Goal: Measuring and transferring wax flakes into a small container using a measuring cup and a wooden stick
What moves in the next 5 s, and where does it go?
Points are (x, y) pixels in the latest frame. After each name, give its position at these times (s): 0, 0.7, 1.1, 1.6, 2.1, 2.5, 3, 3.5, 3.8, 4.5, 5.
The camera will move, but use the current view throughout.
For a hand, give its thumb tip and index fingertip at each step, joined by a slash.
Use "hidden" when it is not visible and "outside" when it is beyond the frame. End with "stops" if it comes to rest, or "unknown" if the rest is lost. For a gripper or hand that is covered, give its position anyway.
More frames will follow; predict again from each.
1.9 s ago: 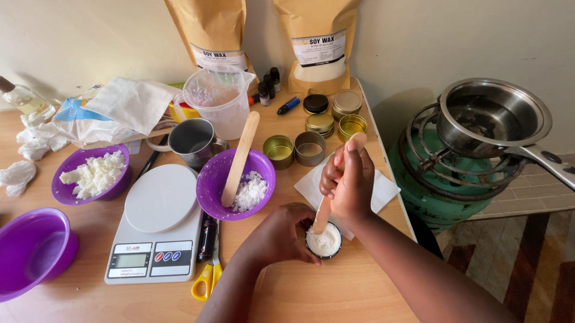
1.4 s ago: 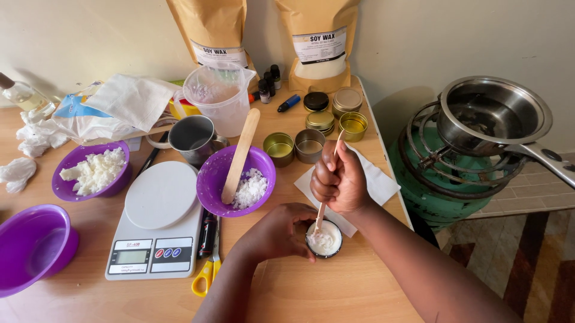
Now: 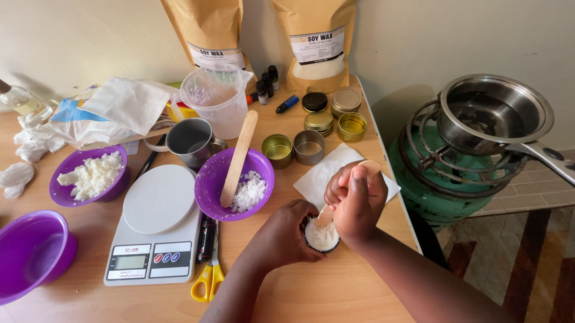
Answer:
small black tin of white wax: (322, 235) (322, 237) (306, 224) (231, 177) (233, 177) (232, 177) (234, 178) (230, 175) (232, 175) (233, 176) (238, 177)
flat wooden stick: (347, 194) (325, 185) (371, 200) (298, 184) (284, 190) (293, 185) (290, 192) (295, 185) stops
left hand: (323, 260)/(317, 216) (317, 265)/(321, 225) (306, 248)/(306, 200) (230, 192)/(229, 158) (231, 192)/(229, 160) (227, 194)/(231, 161) (227, 194)/(236, 163) (220, 187)/(231, 161) (222, 189)/(234, 162) (224, 188)/(237, 162) (227, 185)/(242, 164)
right hand: (360, 169)/(345, 184) (334, 148)/(329, 170) (371, 194)/(366, 204) (301, 181)/(294, 182) (279, 194)/(282, 193) (298, 185)/(293, 186) (286, 200)/(288, 197) (297, 183)/(297, 184) (290, 183)/(291, 183) (297, 187)/(299, 186) (290, 184)/(289, 184)

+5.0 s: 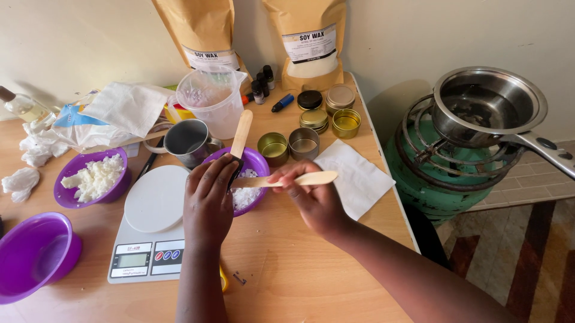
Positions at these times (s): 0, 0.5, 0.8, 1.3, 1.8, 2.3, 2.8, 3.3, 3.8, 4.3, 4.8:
small black tin of white wax: (233, 174) (196, 169) (244, 187) (316, 237) (315, 233) stops
flat wooden stick: (284, 180) (297, 165) (316, 150) (355, 165) (341, 176) (335, 193) (333, 187) (331, 182) (328, 174) (324, 176) (324, 181)
left hand: (223, 183)/(237, 161) (204, 174)/(180, 162) (261, 206)/(229, 170) (311, 258)/(320, 223) (315, 260)/(312, 220) (319, 262)/(308, 217) (319, 261)/(307, 219) (320, 261)/(308, 219) (318, 258)/(307, 216) stops
right hand: (282, 179)/(282, 180) (302, 158)/(298, 162) (340, 139)/(326, 145) (377, 129)/(359, 144) (343, 149)/(334, 164) (336, 170)/(333, 193) (333, 165)/(332, 191) (331, 153)/(329, 179) (326, 140)/(323, 160) stops

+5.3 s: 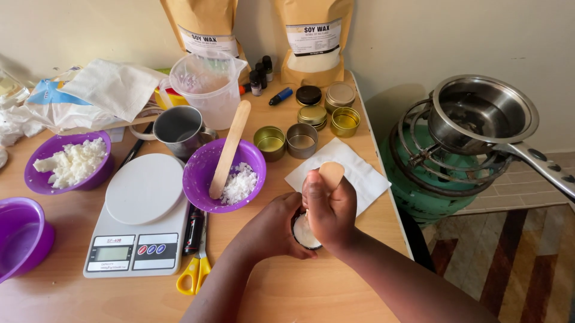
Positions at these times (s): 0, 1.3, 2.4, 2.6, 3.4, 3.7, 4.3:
flat wooden stick: (320, 194) (314, 176) (311, 170) (313, 169) (323, 180) (305, 186) (313, 174)
left hand: (316, 261)/(305, 213) (315, 261)/(306, 213) (315, 260)/(306, 212) (315, 260)/(304, 213) (317, 261)/(306, 214) (322, 261)/(316, 219) (314, 255)/(317, 212)
right hand: (312, 174)/(307, 200) (308, 136)/(308, 155) (299, 141)/(299, 161) (303, 135)/(303, 156) (314, 155)/(311, 183) (288, 181)/(289, 195) (300, 145)/(300, 168)

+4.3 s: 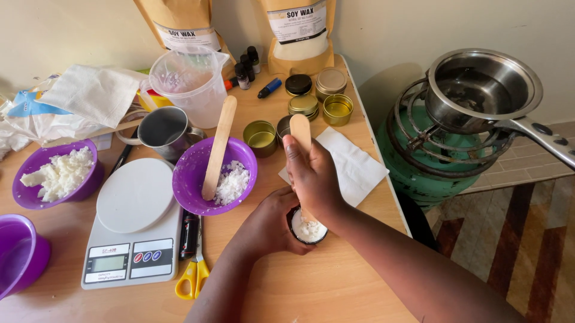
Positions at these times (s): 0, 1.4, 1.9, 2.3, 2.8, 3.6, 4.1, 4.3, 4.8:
flat wooden stick: (304, 169) (334, 175) (333, 178) (315, 166) (310, 176) (311, 193) (306, 183) (303, 175) (306, 169)
right hand: (288, 139)/(289, 164) (329, 149)/(325, 176) (324, 157)/(324, 179) (307, 131)/(313, 158) (301, 149)/(310, 176) (294, 179)/(306, 203) (291, 164)/(296, 193) (286, 152)/(292, 181) (292, 133)/(295, 156)

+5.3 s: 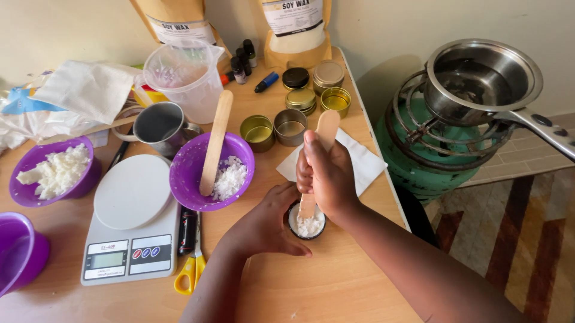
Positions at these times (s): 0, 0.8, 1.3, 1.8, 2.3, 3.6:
flat wooden stick: (317, 166) (333, 167) (324, 181) (313, 182) (302, 162) (319, 181)
left hand: (312, 264)/(310, 198) (305, 255)/(305, 196) (310, 248)/(301, 202) (310, 247)/(304, 204) (311, 253)/(305, 208) (314, 245)/(313, 201)
right hand: (310, 132)/(310, 163) (329, 143)/(323, 167) (315, 162)/(311, 186) (298, 165)/(301, 191) (285, 130)/(290, 160) (310, 165)/(310, 191)

